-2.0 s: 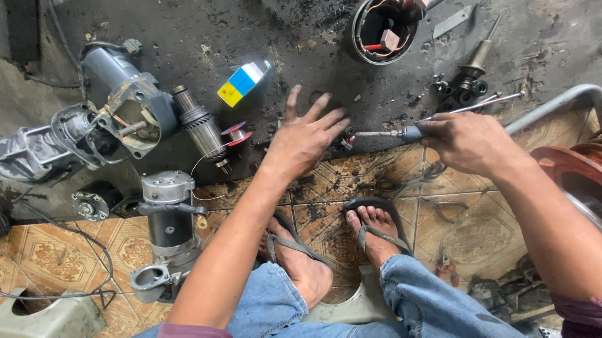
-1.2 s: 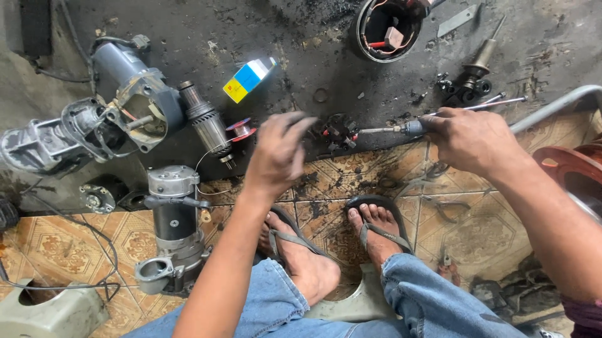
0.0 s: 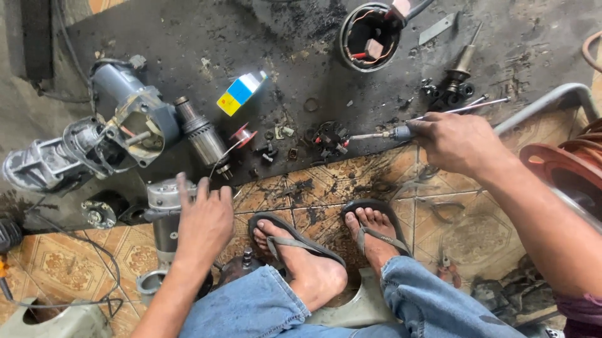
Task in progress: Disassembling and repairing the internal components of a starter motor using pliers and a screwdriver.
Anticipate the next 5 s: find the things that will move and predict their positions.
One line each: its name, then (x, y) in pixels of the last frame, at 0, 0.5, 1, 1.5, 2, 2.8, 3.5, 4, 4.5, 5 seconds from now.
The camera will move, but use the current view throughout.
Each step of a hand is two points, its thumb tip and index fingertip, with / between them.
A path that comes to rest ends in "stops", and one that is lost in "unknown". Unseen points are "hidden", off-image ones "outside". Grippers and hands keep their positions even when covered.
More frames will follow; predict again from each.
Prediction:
red spool of solder wire: (244, 136) (254, 132) (254, 141) (253, 140) (253, 140) (255, 141) (256, 142) (267, 140) stops
left hand: (222, 209)/(220, 204) (321, 150)/(314, 147) (329, 144)/(326, 145) (328, 144)/(325, 142) (328, 145)/(326, 141) (329, 146)/(327, 143) (326, 149)/(322, 147) (329, 156)/(325, 152) (332, 157)/(329, 151) (333, 154)/(330, 149)
right hand: (414, 139)/(410, 130) (418, 142)/(418, 139) (417, 140)/(422, 137) (415, 139)/(411, 122) (412, 143)/(411, 129) (413, 133)/(412, 126) (412, 134)/(413, 128) (412, 135)/(412, 126) (411, 135)/(412, 131) (411, 136)/(410, 127)

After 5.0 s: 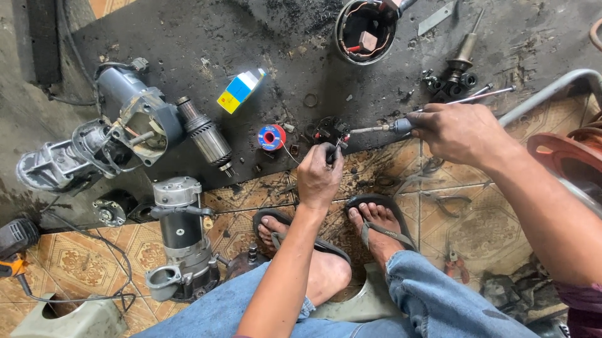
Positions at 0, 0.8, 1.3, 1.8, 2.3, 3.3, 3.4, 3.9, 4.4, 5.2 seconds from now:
left hand: (336, 150)/(332, 145) (335, 150)/(332, 148) (331, 149)/(328, 144) (332, 152)/(330, 149) (334, 153)/(333, 150) (337, 151)/(336, 147) (337, 152)/(336, 147) (336, 151)/(335, 147) (301, 176)/(296, 171) (407, 188)/(404, 178)
right hand: (414, 129)/(413, 120) (415, 130)/(413, 126) (415, 129)/(416, 116) (415, 130)/(411, 121) (416, 131)/(412, 120) (413, 134)/(410, 127) (414, 134)/(412, 128) (418, 135)/(415, 136) stops

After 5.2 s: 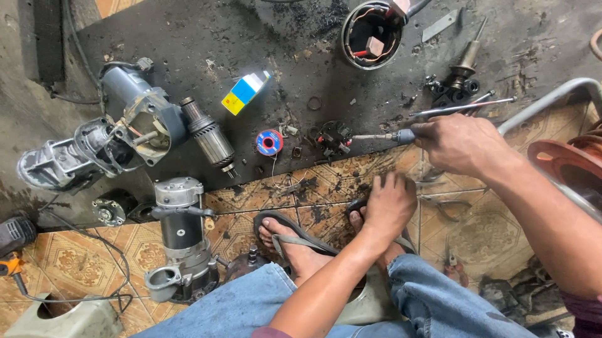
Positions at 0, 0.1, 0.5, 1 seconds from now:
dark metal scissors: (423, 180) (423, 180) (410, 193) (309, 155)
left hand: (408, 192)/(404, 182) (404, 192)/(402, 182) (389, 216)/(395, 198) (320, 167)/(317, 158)

